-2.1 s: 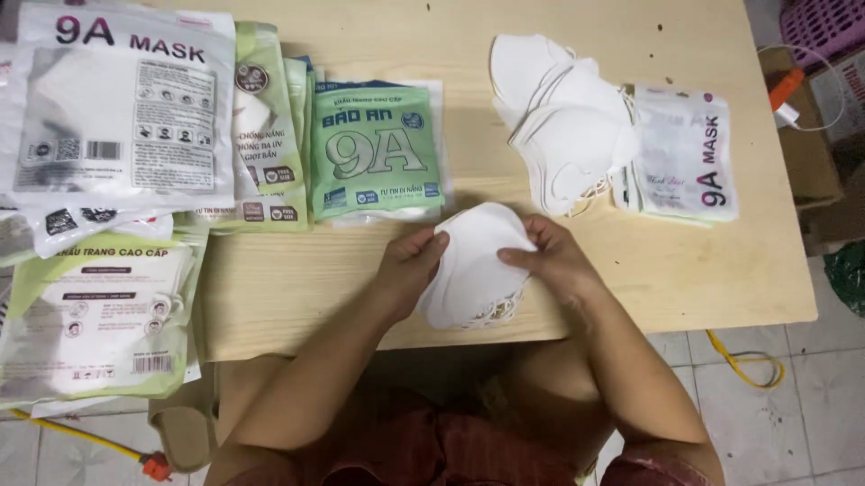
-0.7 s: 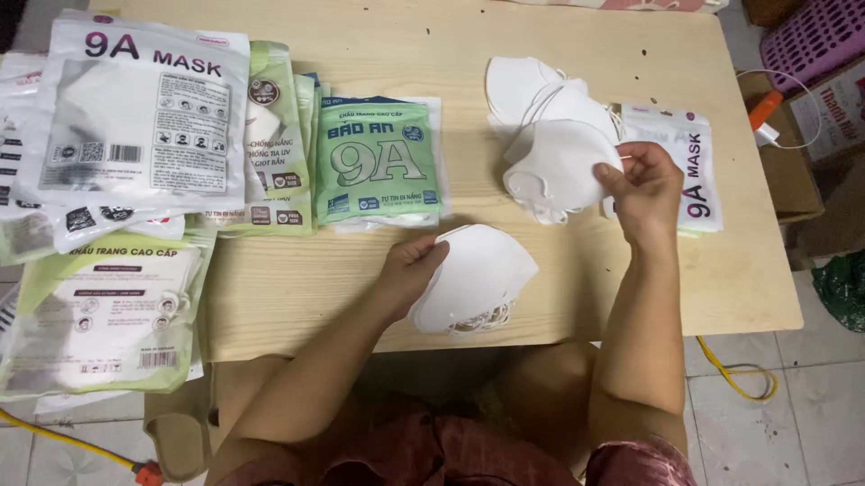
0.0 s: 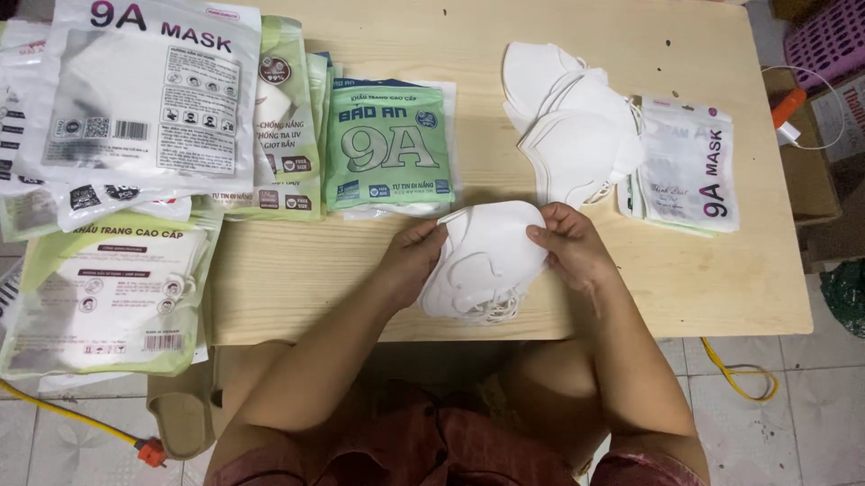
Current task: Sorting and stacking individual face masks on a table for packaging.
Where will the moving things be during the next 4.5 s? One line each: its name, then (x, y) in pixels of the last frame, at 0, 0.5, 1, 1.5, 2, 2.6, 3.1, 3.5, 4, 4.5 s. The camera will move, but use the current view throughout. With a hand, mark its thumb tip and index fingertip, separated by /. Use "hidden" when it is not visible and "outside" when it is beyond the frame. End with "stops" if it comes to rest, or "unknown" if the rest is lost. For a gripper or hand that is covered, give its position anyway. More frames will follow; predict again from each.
white folded face mask: (489, 251) (484, 257) (486, 258) (486, 264) (478, 267) (481, 268) (482, 267) hidden hidden hidden
white folded face mask: (577, 153) (577, 153) (577, 153) (577, 153) (565, 152) (574, 174) (584, 151) (502, 258) (480, 266) (487, 266)
right hand: (528, 229)/(535, 221) (523, 234)/(529, 228) (524, 234)/(528, 227) (528, 215)/(534, 212) (566, 168)/(604, 117) (610, 157)/(620, 149) (633, 144)/(645, 139) (541, 223)/(548, 214) (514, 240)/(519, 235) (568, 179)/(607, 143)

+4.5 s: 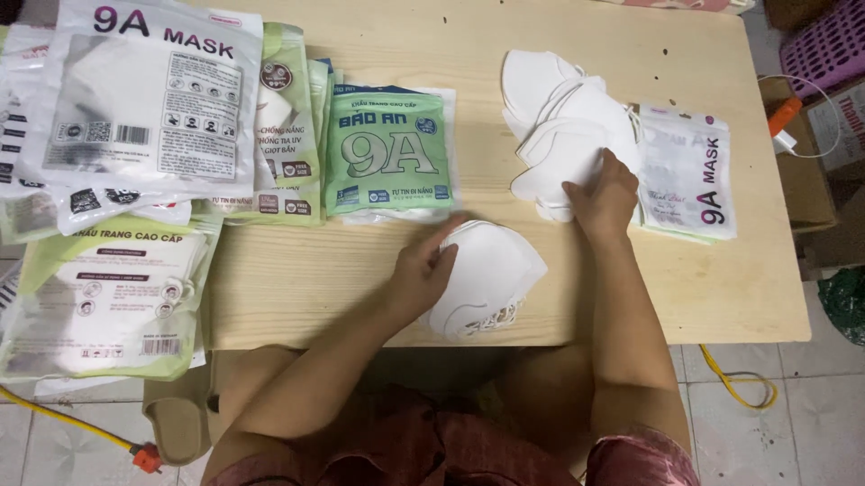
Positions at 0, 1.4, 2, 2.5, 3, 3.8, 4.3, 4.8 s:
stack of white face masks: (487, 278) (482, 278) (474, 283) (478, 283) (481, 282) (461, 279) (473, 279) (476, 281)
white folded face mask: (561, 171) (484, 275) (474, 279) (480, 282) (485, 280) hidden hidden hidden
white folded face mask: hidden (566, 157) (556, 165) (562, 186) (563, 183) (527, 243) (474, 278) (479, 280)
left hand: (448, 251)/(458, 223) (456, 243)/(464, 245) (456, 249)/(465, 251) (458, 244)/(464, 255) (462, 242)/(465, 256) (456, 237)/(460, 247) (458, 241)/(463, 249) (451, 246)/(452, 252)
right hand: (569, 187)/(608, 152) (518, 219)/(519, 214) (573, 160)/(588, 126) (588, 184)/(609, 162) (573, 191)/(605, 162) (549, 218)/(554, 208) (501, 257)/(505, 250) (556, 192)/(593, 152)

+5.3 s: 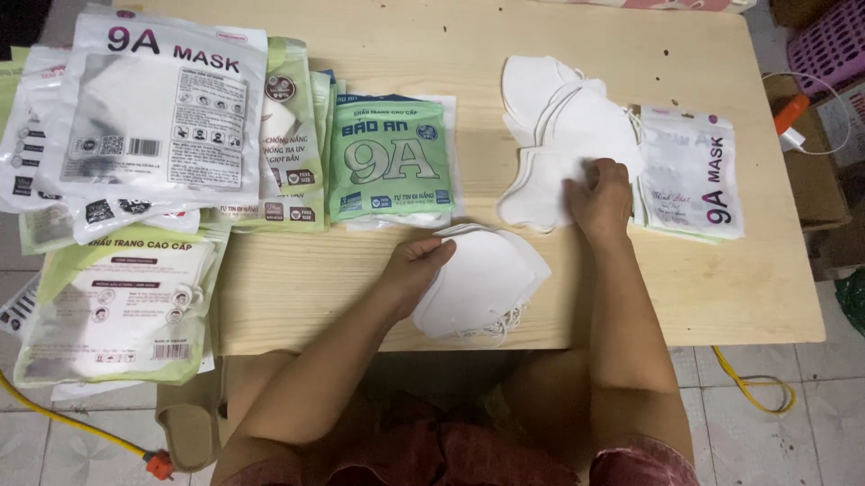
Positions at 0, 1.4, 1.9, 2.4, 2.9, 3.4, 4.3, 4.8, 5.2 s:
white folded face mask: (546, 188) (478, 275) (481, 280) (480, 280) hidden hidden hidden hidden hidden
white folded face mask: hidden (533, 188) (529, 192) (527, 192) (551, 226) (479, 271) (490, 282) hidden hidden
white folded face mask: hidden hidden hidden hidden (513, 196) (513, 196) (564, 187) (477, 274) (474, 275)
left hand: (457, 241)/(459, 249) (447, 230)/(462, 239) (455, 245)/(457, 252) (450, 243)/(455, 252) (447, 238)/(451, 246) (454, 240)/(461, 247) (459, 252)/(462, 244) (438, 239)/(453, 242) (452, 245)/(465, 238)
right hand: (571, 184)/(591, 167) (501, 238)/(503, 232) (555, 191)/(576, 175) (569, 181)/(573, 177) (592, 190)/(593, 182) (508, 240)/(508, 238) (619, 184)/(629, 181) (500, 245)/(504, 239) (490, 242)/(497, 240)

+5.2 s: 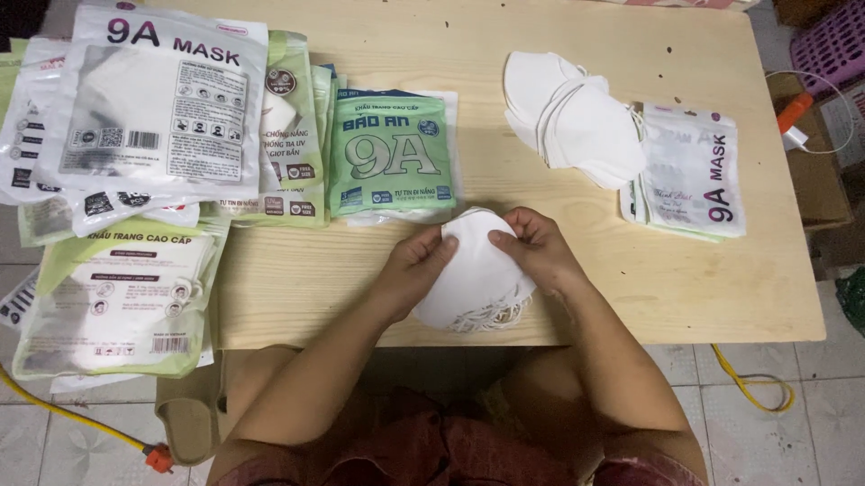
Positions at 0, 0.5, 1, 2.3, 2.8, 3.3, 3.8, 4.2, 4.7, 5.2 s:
stack of white face masks: (474, 271) (400, 207) (429, 233) (443, 250) (450, 261) (454, 259) (453, 259) (449, 258) (452, 264) (456, 266)
smaller stack of white face masks: hidden (472, 282) (542, 212) (551, 214) stops
white folded face mask: (476, 267) (400, 204) (426, 230) (441, 247) hidden hidden hidden hidden hidden hidden
white folded face mask: hidden (472, 272) (544, 195) (558, 189) (456, 258) (455, 257) (454, 258) (450, 257) hidden hidden
white folded face mask: hidden hidden hidden hidden (549, 201) (549, 201) (542, 200) (532, 201) (471, 258) (459, 262)
left hand: (452, 239)/(466, 232) (355, 187)/(363, 177) (400, 204)/(403, 216) (422, 229)/(433, 229) (437, 228)/(448, 230) (433, 234)/(442, 238) (438, 233)/(446, 238) (431, 235)/(438, 239) (441, 234)/(451, 237) (442, 238)/(447, 247)
right hand: (491, 236)/(498, 234) (470, 264)/(491, 209) (554, 197)/(564, 166) (607, 172)/(615, 170) (491, 218)/(491, 210) (543, 191)/(569, 163) (544, 203)/(571, 163) (570, 178)/(578, 174) (497, 226)/(505, 217) (544, 183)/(553, 179)

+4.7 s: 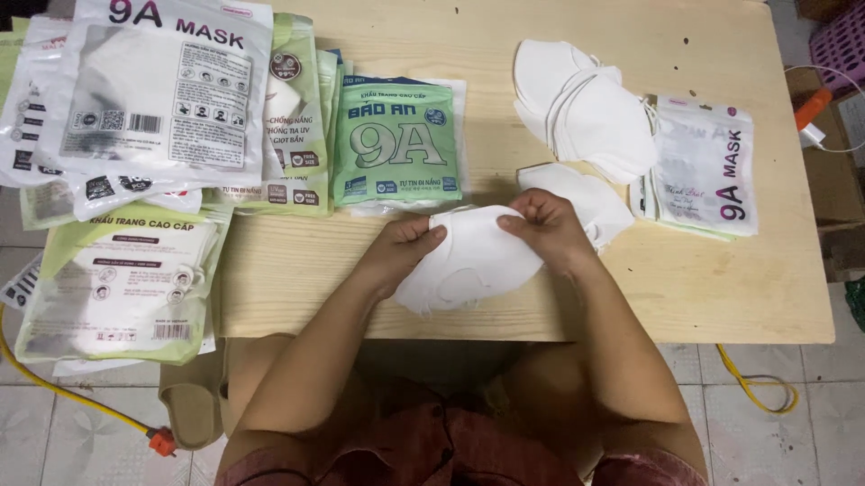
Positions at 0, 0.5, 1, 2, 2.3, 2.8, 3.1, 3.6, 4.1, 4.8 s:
white folded face mask: (577, 200) (577, 200) (557, 204) (467, 266) (467, 263) (466, 263) hidden hidden hidden hidden
white folded face mask: hidden hidden hidden (566, 203) (566, 203) (551, 205) (540, 219) (471, 262) (466, 263) (462, 264)
white folded face mask: hidden hidden hidden hidden hidden hidden hidden (577, 201) (552, 199) (581, 195)
right hand: (504, 222)/(512, 213) (553, 178)/(562, 175) (551, 205)/(577, 178) (477, 244)/(486, 241) (548, 186)/(582, 161) (566, 184)/(575, 167) (579, 188)/(587, 186) (500, 228)/(502, 217) (551, 200)/(581, 161) (619, 178)/(622, 171)

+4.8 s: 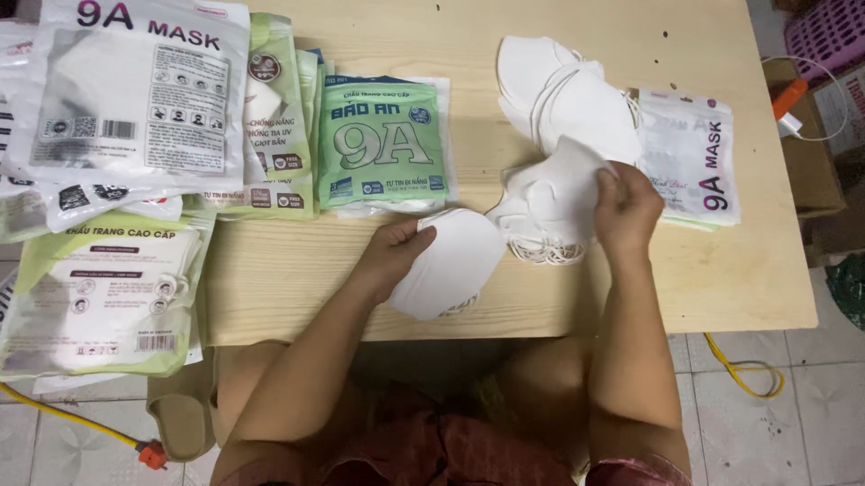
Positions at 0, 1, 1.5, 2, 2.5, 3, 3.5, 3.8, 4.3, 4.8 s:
stack of white face masks: (447, 263) (452, 267) (453, 266) (448, 268) (455, 271) (455, 271) (465, 274) (465, 285) (475, 274) (476, 278)
smaller stack of white face masks: (543, 216) (543, 216) (543, 216) (543, 216) (543, 216) (550, 211) (567, 172) stops
white folded face mask: (566, 189) (455, 267) (456, 265) hidden hidden hidden hidden hidden hidden hidden
white folded face mask: hidden (539, 202) (537, 202) (487, 261) (458, 271) (457, 271) (468, 273) (467, 279) hidden hidden
left hand: (437, 230)/(442, 235) (435, 246)/(439, 240) (442, 238)/(449, 231) (435, 236)/(440, 231) (445, 243)/(450, 234) (441, 247)/(446, 235) (453, 247)/(456, 237) (453, 252)/(453, 247) (443, 247)/(452, 248) (426, 212)/(451, 236)
right hand: (603, 171)/(606, 164) (553, 183)/(576, 157) (557, 189)/(569, 172) (506, 235)/(512, 226) (530, 199)/(534, 190) (543, 218)/(591, 177) (578, 181)/(625, 127) (509, 328)/(493, 246) (507, 285)/(495, 256) (490, 282)/(492, 239)

